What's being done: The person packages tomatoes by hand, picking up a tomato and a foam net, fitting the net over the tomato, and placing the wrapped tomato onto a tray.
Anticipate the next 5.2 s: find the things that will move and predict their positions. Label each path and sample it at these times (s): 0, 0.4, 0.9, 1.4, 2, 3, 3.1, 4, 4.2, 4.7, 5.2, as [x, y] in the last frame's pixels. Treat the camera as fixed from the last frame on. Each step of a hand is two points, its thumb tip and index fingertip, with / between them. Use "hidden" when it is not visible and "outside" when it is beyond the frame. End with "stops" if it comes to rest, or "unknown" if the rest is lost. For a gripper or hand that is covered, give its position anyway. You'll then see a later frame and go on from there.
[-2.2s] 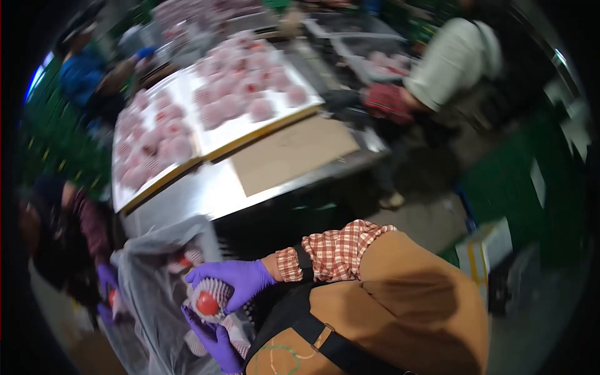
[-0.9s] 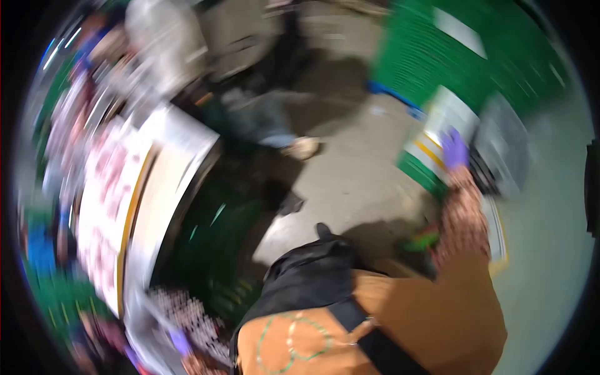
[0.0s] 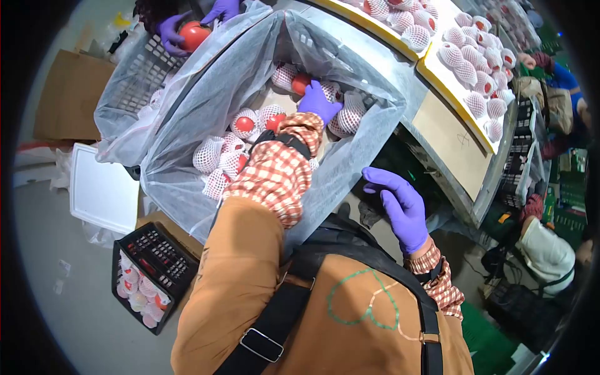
tomato in white foam net: [327, 93] [319, 98] [321, 112] [311, 127] [253, 121] hidden hidden hidden hidden hidden hidden
red tomato: [301, 84] [301, 84] [301, 84] [301, 84] [301, 84] [305, 83] [302, 81] [221, 230] [224, 247] [228, 237] [229, 238]
white foam net: [208, 153] [208, 153] [208, 153] [208, 153] [208, 153] [208, 153] [208, 153] [208, 153] [208, 153] [205, 155] [221, 150]
left hand: [339, 104]/[312, 81] [327, 103]/[310, 83] [343, 121]/[282, 90] [314, 150]/[295, 100] [263, 131]/[244, 95] [307, 88]/[293, 72] [302, 83]/[291, 72] [197, 249]/[214, 206] [209, 254]/[210, 225] [214, 244]/[216, 217] [219, 249]/[210, 206]
right hand: [383, 194]/[373, 175] [394, 125]/[383, 100] [335, 99]/[316, 79] [325, 100]/[314, 89] [372, 101]/[362, 90] [375, 109]/[362, 99] [374, 109]/[362, 99] [265, 144]/[256, 134] [269, 154]/[266, 144] [209, 154]/[213, 139] [225, 117]/[217, 127]

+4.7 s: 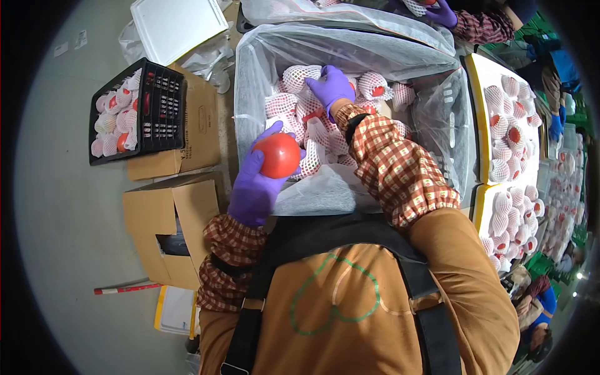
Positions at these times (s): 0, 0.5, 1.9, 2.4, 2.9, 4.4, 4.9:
red tomato: [277, 155] [298, 158] [373, 162] [396, 146] [444, 163] [474, 193] [473, 192]
white foam net: [301, 78] [353, 94] [436, 155] [437, 149] [461, 146] [464, 193] [458, 199]
left hand: [260, 147]/[280, 129] [290, 160]/[298, 118] [366, 114]/[404, 127] [409, 176]/[399, 104] [433, 183]/[448, 121] [456, 193]/[449, 152] [455, 176]/[456, 169]
right hand: [307, 80]/[320, 75] [386, 81]/[370, 78] [468, 155]/[449, 128] [444, 175]/[444, 136] [468, 182]/[450, 141] [492, 203]/[475, 171] [490, 197]/[478, 173]

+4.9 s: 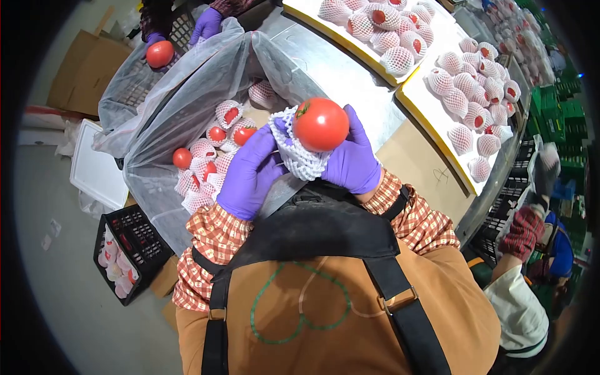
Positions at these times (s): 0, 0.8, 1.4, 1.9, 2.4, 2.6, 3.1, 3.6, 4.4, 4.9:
red tomato: [320, 124] [341, 130] [331, 120] [421, 112] [429, 91] [434, 95] stops
white foam net: [298, 150] [304, 155] [325, 117] [421, 112] [429, 91] [434, 95] stops
tomato in white foam net: hidden hidden hidden [287, 116] [292, 121] [291, 121] [266, 111] [273, 121] [271, 141] [245, 154]
left hand: [269, 139]/[285, 124] [292, 140]/[291, 110] [324, 127]/[334, 73] [337, 145]/[364, 130] [294, 128]/[281, 110] [298, 129]/[279, 108] [275, 123]/[255, 96] [293, 133]/[295, 116] [245, 113]/[268, 116] [248, 170]/[199, 133]
right hand: [352, 105]/[300, 107] [368, 106]/[317, 108] [326, 136]/[340, 85] [432, 111]/[428, 102] [432, 110]/[433, 96] [407, 121]/[400, 105] [376, 115]/[365, 101] [334, 126]/[317, 114] [282, 148]/[276, 109] [239, 135]/[235, 130]

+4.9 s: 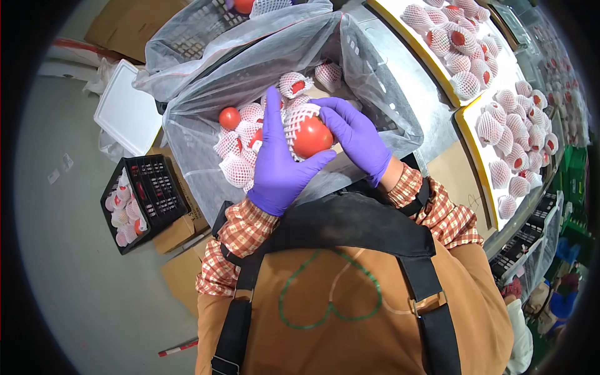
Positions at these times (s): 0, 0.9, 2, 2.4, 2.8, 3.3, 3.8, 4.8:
tomato in white foam net: [308, 131] [332, 99] stops
red tomato: hidden [333, 146] [310, 121] [304, 126] [286, 126] [315, 132] [304, 148] [350, 124]
white foam net: hidden [336, 146] [311, 111] [325, 119] [349, 127] [389, 105] [314, 111] [350, 124]
left hand: [327, 150]/[278, 96] [341, 146]/[348, 132] [314, 138]/[294, 101] [308, 128]/[293, 98] [248, 111]/[300, 96] [320, 142]/[311, 106] [286, 145]/[297, 125] [335, 94]/[325, 76]
right hand: [325, 111]/[316, 104] [398, 121]/[394, 103] [327, 118]/[319, 99] [341, 110]/[333, 94] [393, 109]/[366, 104] [406, 119]/[394, 90] [320, 174]/[333, 114] [377, 122]/[373, 101]

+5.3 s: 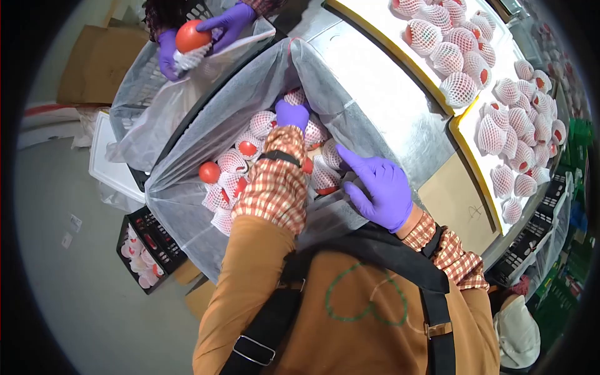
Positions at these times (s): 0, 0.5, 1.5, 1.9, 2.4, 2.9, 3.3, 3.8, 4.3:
red tomato: [294, 98] [283, 181] [251, 249] [244, 230] [242, 232] [257, 235] [266, 248] [303, 242] [351, 254]
white foam net: [294, 98] [283, 181] [304, 212] [299, 250] [289, 231] [319, 248] [332, 219] [327, 226] [312, 255]
left hand: [304, 106]/[285, 104] [299, 196]/[242, 144] [222, 255]/[249, 197] [205, 227]/[249, 197] [205, 228]/[251, 202] [213, 226]/[265, 202] [290, 255]/[253, 208] [315, 256]/[280, 217] [263, 259]/[255, 230]
right hand: [351, 185]/[342, 151] [330, 190]/[331, 150] [328, 197]/[311, 184] [331, 224]/[299, 219] [310, 231]/[299, 212] [349, 232]/[314, 214] [360, 232]/[346, 181] [310, 260]/[314, 202] [384, 243]/[338, 226]

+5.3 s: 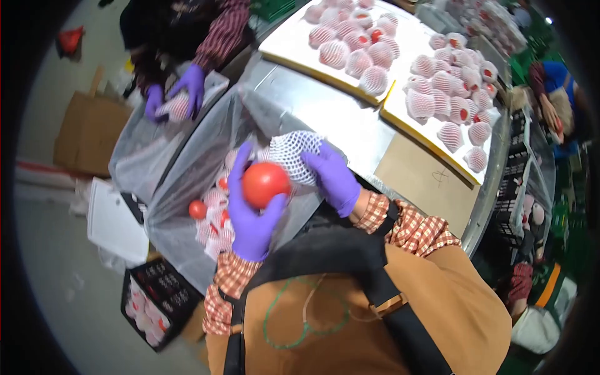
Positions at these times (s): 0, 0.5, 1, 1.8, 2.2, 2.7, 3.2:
red tomato: [265, 185] [265, 187] [278, 195] [299, 174] [295, 178] [303, 51] [326, 31]
white foam net: [295, 155] [275, 163] [265, 180] [292, 169] [295, 178] [303, 51] [326, 31]
left hand: [281, 194]/[251, 153] [235, 178]/[256, 164] [277, 196]/[277, 177] [291, 182]/[274, 151] [305, 196]/[285, 149] [277, 207]/[268, 179] [261, 223]/[257, 204]
right hand: [302, 155]/[292, 143] [275, 213]/[266, 171] [293, 190]/[271, 170] [304, 182]/[302, 144] [289, 184]/[286, 140] [295, 60]/[306, 39] [308, 49]/[306, 33]

